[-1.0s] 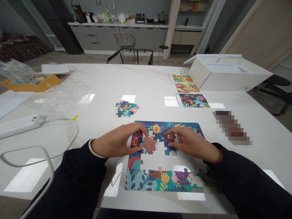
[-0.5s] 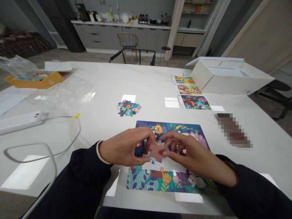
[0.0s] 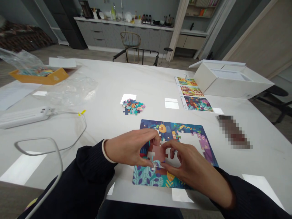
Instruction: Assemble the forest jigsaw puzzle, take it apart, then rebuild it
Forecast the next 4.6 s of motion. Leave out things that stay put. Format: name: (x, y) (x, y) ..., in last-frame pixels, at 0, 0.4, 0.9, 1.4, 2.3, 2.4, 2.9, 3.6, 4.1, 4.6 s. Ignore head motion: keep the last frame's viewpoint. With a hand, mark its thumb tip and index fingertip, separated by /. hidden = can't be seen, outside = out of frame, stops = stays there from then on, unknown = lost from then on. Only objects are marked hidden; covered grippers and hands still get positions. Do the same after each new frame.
brown puzzle piece: (158, 153) (156, 158) stops
teal and pink puzzle piece: (141, 106) (141, 106) (141, 106) (141, 106) (141, 106) (141, 106) (141, 106) (141, 106) (140, 106) (152, 109)
left hand: (153, 165)/(155, 149) (143, 158)/(146, 159) (141, 157)/(147, 162) (142, 160)/(148, 163) (145, 162)/(149, 162) (145, 162)/(150, 163) (145, 161)/(151, 162) (126, 108)/(128, 102) (140, 110)/(139, 103) (150, 114)/(149, 110)
right hand: (163, 165)/(163, 154) (160, 169)/(157, 160) (160, 168)/(156, 162) (161, 168)/(158, 162) (162, 165)/(158, 163) (163, 164)/(157, 162) (161, 168)/(159, 162) (183, 136)/(198, 138) (181, 133)/(197, 136) (183, 130)/(181, 132)

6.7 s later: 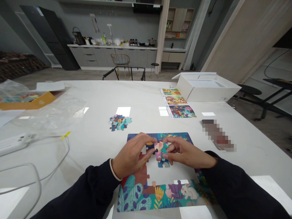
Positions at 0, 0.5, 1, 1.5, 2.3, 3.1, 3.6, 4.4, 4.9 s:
teal and pink puzzle piece: (161, 150) (159, 145) (160, 152) (160, 143) (160, 147) (161, 151) (169, 163) (186, 157) (186, 158)
left hand: (153, 150)/(159, 144) (151, 148)/(155, 139) (153, 150)/(162, 144) (158, 152)/(158, 143) (154, 152)/(158, 146) (156, 156)/(159, 150) (166, 169)/(169, 161) (183, 164)/(188, 161) (181, 164)/(186, 162)
right hand: (162, 158)/(162, 149) (162, 144)/(163, 143) (161, 155)/(165, 153) (161, 145)/(163, 148) (179, 128)/(184, 134) (178, 134)/(184, 138) (186, 145)/(191, 142) stops

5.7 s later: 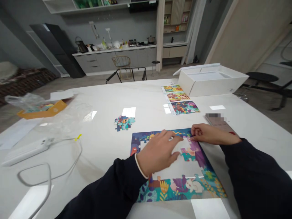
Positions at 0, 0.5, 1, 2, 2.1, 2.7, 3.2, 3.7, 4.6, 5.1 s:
blue and orange puzzle piece: (124, 122) (120, 121) (122, 121) (137, 132) (141, 135) (155, 145) (159, 143) (138, 128) (148, 140) (149, 138)
left hand: (178, 152)/(181, 143) (122, 125)/(120, 117) (124, 123)/(121, 117) (141, 137)/(135, 129) (145, 140)/(138, 131) (156, 151)/(152, 143) (153, 149)/(153, 141) (136, 133)/(137, 131) (142, 143)/(144, 141) (143, 143)/(141, 141)
right hand: (188, 139)/(193, 136) (182, 127)/(196, 130) (180, 126)/(192, 129) (177, 128)/(187, 130) (174, 127)/(177, 130) (157, 141)/(161, 147) (163, 138)/(165, 144) (173, 123)/(175, 128) (173, 125)/(175, 129) (172, 126)/(175, 131)

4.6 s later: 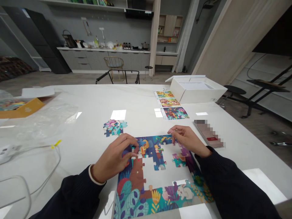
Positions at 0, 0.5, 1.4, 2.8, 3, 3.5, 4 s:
blue and orange puzzle piece: (142, 147) (144, 145) (151, 165) (148, 182) stops
left hand: (135, 150)/(137, 148) (137, 150)/(135, 149) (144, 166)/(146, 158) (140, 190)/(143, 192) (140, 191)/(143, 192) (139, 195)/(147, 197) (139, 196)/(147, 199)
right hand: (167, 131)/(169, 135) (167, 132)/(168, 137) (158, 154)/(154, 152) (154, 175)/(154, 174) (155, 179)/(153, 176) (154, 182)/(151, 175) (154, 181)/(150, 175)

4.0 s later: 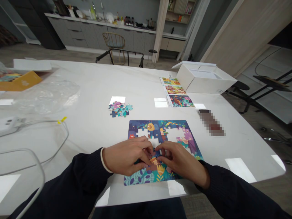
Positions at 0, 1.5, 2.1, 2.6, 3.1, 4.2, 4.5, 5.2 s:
blue and orange puzzle piece: (155, 158) (155, 157) (155, 151) (153, 144) stops
left hand: (147, 168)/(155, 171) (145, 165)/(152, 170) (145, 141)/(145, 144) (145, 148)/(147, 150) (145, 153)/(152, 154) (146, 153)/(152, 153) (145, 152)/(152, 153) (141, 152)/(150, 153)
right hand: (159, 158)/(156, 153) (160, 162)/(157, 152) (161, 157)/(159, 147) (159, 149)/(156, 140) (159, 149)/(155, 139) (159, 149)/(155, 144) (158, 148)/(155, 141) (155, 149)/(154, 141)

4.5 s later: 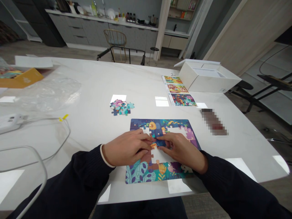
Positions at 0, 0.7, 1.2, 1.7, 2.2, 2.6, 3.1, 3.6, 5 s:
turquoise puzzle piece: (124, 109) (124, 109) (124, 109) (124, 109) (124, 109) (124, 109) (124, 109) (124, 109) (164, 131)
left hand: (147, 151)/(154, 152) (142, 151)/(151, 152) (143, 151)/(150, 154) (143, 151)/(150, 153) (143, 151)/(151, 152) (143, 152)/(152, 152) (125, 115)/(126, 104) (125, 114)/(125, 105) (152, 133)/(162, 128)
right hand: (160, 147)/(156, 140) (156, 148)/(155, 140) (156, 148)/(155, 140) (156, 147)/(152, 139) (161, 146)/(156, 137) (164, 149)/(157, 139) (181, 123)/(177, 121) (177, 124)/(173, 125) (164, 131)/(164, 134)

